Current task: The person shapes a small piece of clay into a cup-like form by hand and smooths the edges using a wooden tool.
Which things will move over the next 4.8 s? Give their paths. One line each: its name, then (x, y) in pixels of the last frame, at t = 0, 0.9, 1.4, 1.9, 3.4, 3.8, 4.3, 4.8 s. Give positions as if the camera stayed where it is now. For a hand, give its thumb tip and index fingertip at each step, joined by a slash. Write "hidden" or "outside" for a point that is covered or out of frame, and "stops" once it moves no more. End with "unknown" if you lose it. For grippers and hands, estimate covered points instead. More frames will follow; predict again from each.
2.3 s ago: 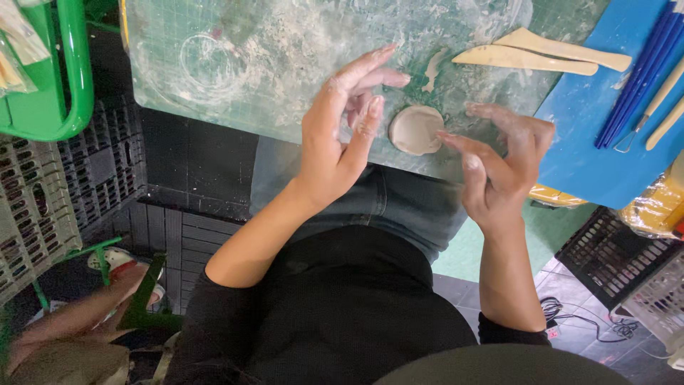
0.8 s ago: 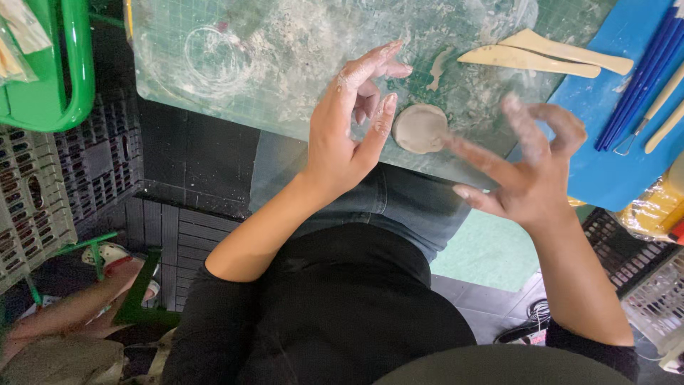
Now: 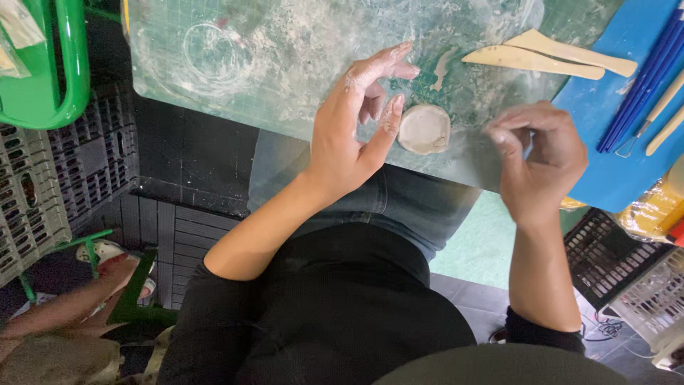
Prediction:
left hand: (403, 100)/(396, 55) (411, 159)/(432, 93) (411, 157)/(430, 92) (410, 152)/(433, 93) (411, 155)/(426, 94) stops
right hand: (493, 130)/(507, 130) (416, 157)/(422, 140) (426, 171)/(423, 142) (429, 176)/(426, 147) (435, 175)/(431, 141) (434, 178)/(429, 144) stops

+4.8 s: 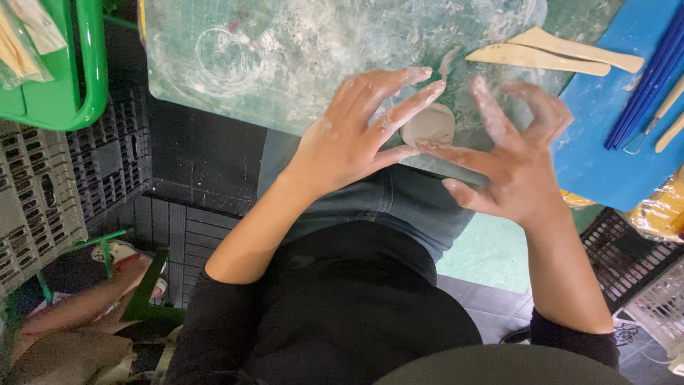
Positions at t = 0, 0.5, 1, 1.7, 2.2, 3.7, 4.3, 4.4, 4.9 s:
left hand: (414, 151)/(430, 94) (417, 152)/(434, 93) (432, 153)/(448, 91) (449, 155)/(464, 90) (437, 145)/(455, 95) (441, 135)/(447, 85) (432, 172)/(445, 95) (425, 173)/(452, 89) (424, 166)/(475, 79)
right hand: (438, 181)/(433, 145) (441, 177)/(431, 148) (456, 172)/(441, 149) (467, 181)/(468, 142) (466, 178)/(461, 145) (482, 161)/(475, 126) (442, 175)/(454, 125) (447, 172)/(455, 121) (437, 176)/(456, 124)

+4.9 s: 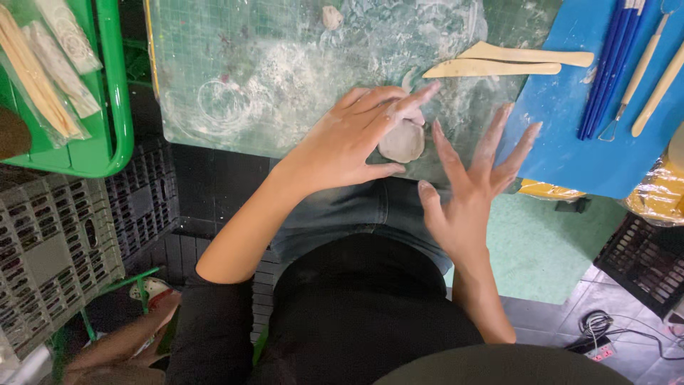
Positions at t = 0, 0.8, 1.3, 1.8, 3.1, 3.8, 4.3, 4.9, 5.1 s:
wooden clay knife with a curved pointed blade: (492, 68) (494, 78) (500, 93) (504, 94) (483, 166) (492, 133) (485, 127) (506, 115) (472, 149)
left hand: (403, 175)/(425, 94) (426, 143)/(427, 93) (430, 157)/(415, 98) (419, 173)/(423, 95) (425, 166)/(419, 100) (427, 167)/(416, 96) (427, 166)/(421, 93) (424, 159)/(415, 91) (421, 150)/(408, 90)
right hand: (416, 182)/(426, 134) (514, 101)/(515, 85) (491, 127)/(511, 93) (426, 181)/(445, 125) (493, 164)/(496, 157) (495, 136)/(496, 139) (492, 136)/(491, 137) (506, 130)/(508, 122) (482, 156)/(485, 136)

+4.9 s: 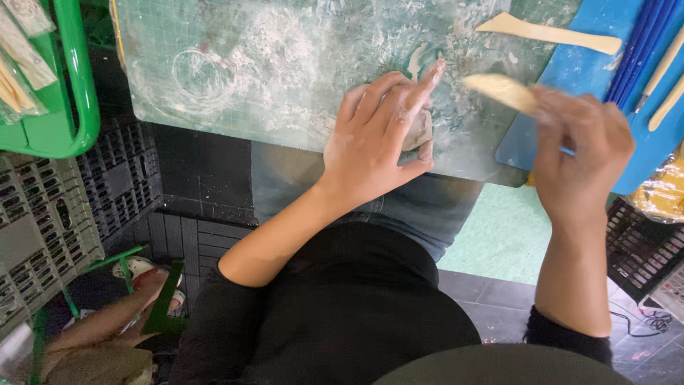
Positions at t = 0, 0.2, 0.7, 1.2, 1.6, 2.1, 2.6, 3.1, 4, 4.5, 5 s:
wooden clay knife with a curved pointed blade: (526, 102) (486, 138) (475, 151) (444, 177) (443, 171) (417, 187) (462, 154) (455, 138) (455, 119) (463, 123) (464, 139)
left hand: (432, 147)/(429, 70) (429, 137)/(422, 69) (428, 153)/(429, 82) (416, 166)/(426, 92) (406, 186)/(441, 105) (378, 167)/(430, 96) (413, 185)/(426, 86) (408, 188)/(419, 83) (408, 187)/(401, 73) (410, 180)/(400, 75) (409, 169)/(399, 77)
right hand: (523, 117)/(526, 109) (494, 146)/(500, 124) (482, 163)/(465, 142) (460, 188)/(451, 166) (440, 199)/(443, 187) (412, 201)/(417, 189) (481, 155)/(474, 144) (481, 124)/(473, 112) (458, 134)/(455, 124) (467, 134)/(466, 127) (468, 151)/(471, 145)

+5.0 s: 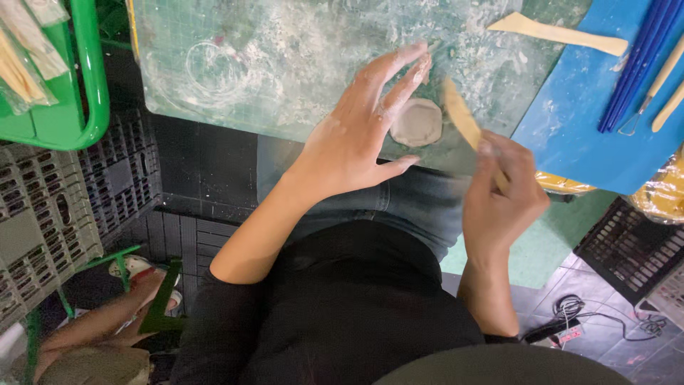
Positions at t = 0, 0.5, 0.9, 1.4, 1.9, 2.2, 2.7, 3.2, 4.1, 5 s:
wooden clay knife with a curved pointed blade: (474, 136) (462, 145) (462, 144) (460, 147) (480, 142) (462, 144) (474, 105) (452, 86) (414, 79) (454, 91)
left hand: (419, 165)/(419, 70) (426, 160)/(424, 70) (426, 155)/(429, 69) (426, 155)/(428, 75) (426, 156)/(430, 75) (418, 155)/(433, 74) (409, 151)/(429, 73) (387, 144)/(403, 68) (370, 141)/(392, 90) (351, 131)/(343, 62)
right hand: (477, 149)/(480, 143) (486, 155)/(485, 153) (472, 164)/(476, 152) (468, 169)/(471, 157) (477, 169)/(480, 157) (481, 165)/(480, 153) (496, 115)/(492, 99) (473, 98)/(461, 82) (440, 86)/(430, 67) (470, 90)/(465, 79)

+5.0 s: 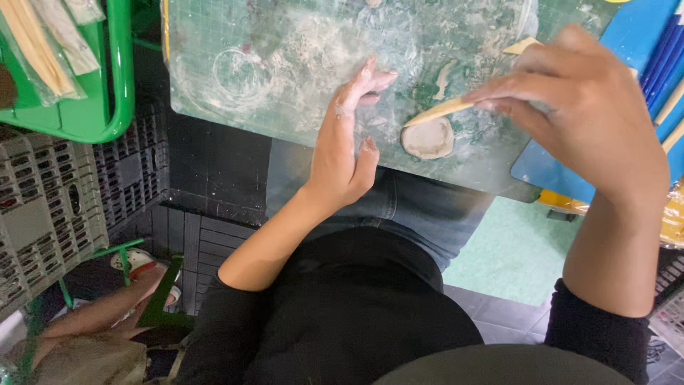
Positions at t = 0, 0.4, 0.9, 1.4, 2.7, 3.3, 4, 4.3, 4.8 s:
wooden clay knife with a curved pointed blade: (468, 103) (471, 111) (487, 126) (467, 133) (475, 152) (485, 110) (450, 105) (432, 110) (404, 125)
left hand: (367, 137)/(364, 72) (373, 138)/(362, 74) (374, 137)/(375, 72) (382, 139)/(397, 77) (421, 168)/(445, 84) (420, 169)/(439, 81) (418, 177)/(431, 77) (402, 158)/(412, 79) (361, 134)/(389, 69)
right hand: (483, 102)/(479, 92) (487, 115)/(481, 109) (509, 130)/(504, 118) (505, 151)/(480, 124) (501, 171)/(492, 141) (508, 125)/(489, 106) (493, 105)/(457, 94) (478, 96)/(444, 84) (450, 98)/(422, 102)

